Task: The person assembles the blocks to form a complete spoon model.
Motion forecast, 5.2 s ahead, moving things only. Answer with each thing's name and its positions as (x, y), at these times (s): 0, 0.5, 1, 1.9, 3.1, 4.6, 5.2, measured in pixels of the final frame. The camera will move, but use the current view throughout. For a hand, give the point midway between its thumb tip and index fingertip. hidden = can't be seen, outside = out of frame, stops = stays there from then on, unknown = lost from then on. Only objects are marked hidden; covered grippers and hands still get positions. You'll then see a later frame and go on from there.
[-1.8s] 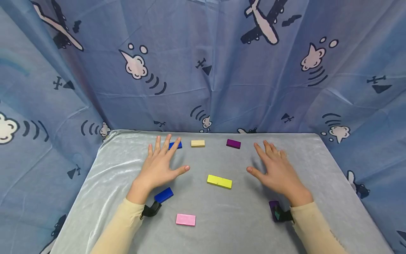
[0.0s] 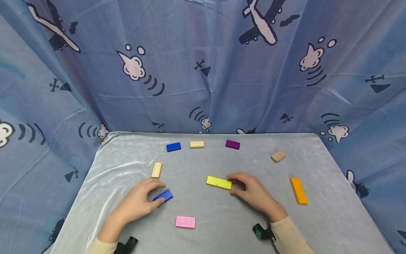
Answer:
long yellow block: (219, 183) (219, 183) (219, 183) (222, 179) (231, 181) (226, 183) (227, 182)
left hand: (175, 192) (172, 201) stops
right hand: (237, 184) (236, 185) (236, 186) (238, 185) (245, 190) (237, 193) (237, 192)

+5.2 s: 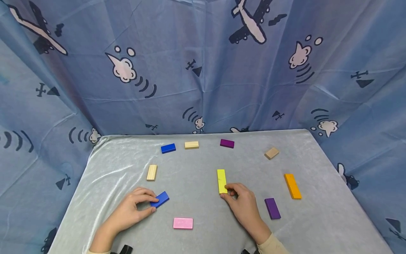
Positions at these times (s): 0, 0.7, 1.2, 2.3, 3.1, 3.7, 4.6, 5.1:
blue block: (160, 200) (160, 199) (160, 199) (159, 200) (160, 200) (172, 198) (220, 205) (224, 204)
left hand: (168, 205) (168, 205) (169, 205) (169, 204) (169, 204) (182, 202) (231, 210) (236, 208)
right hand: (232, 191) (233, 191) (234, 191) (234, 183) stops

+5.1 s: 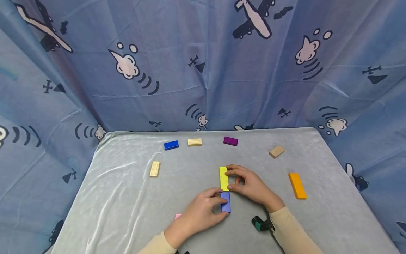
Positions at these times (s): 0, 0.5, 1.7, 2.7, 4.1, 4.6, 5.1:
pink block: (180, 217) (180, 217) (180, 217) (180, 217) (185, 222) (189, 220) (205, 217)
left hand: (238, 207) (238, 206) (237, 205) (202, 212) (197, 222) (201, 222) (217, 220)

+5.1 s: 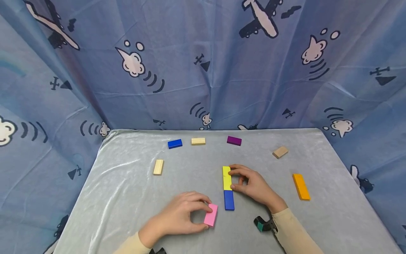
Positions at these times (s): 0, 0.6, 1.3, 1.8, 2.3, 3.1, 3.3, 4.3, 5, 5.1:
pink block: (211, 215) (230, 218) stops
left hand: (220, 219) (240, 223) stops
right hand: (239, 179) (239, 180) (239, 179) (239, 179) (239, 179) (239, 180) (239, 180) (247, 180) (272, 189) (275, 193)

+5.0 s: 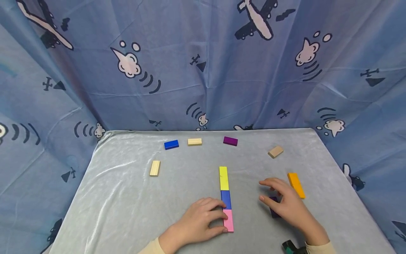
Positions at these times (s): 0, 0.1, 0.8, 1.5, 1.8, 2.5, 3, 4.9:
dark purple block: (275, 207) (275, 207) (275, 207) (275, 206) (275, 205) (271, 198) (260, 185) (227, 161)
right hand: (267, 189) (271, 192) (281, 205) (283, 207) (285, 207) (281, 200) (270, 187) (238, 160)

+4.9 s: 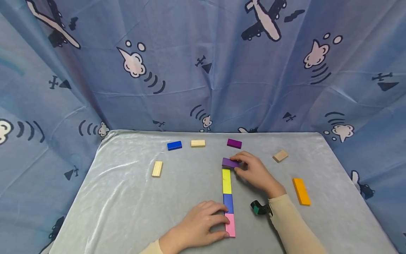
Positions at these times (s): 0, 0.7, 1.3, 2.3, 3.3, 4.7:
right hand: (242, 163) (239, 165) (238, 165) (242, 167) (259, 175) (299, 189)

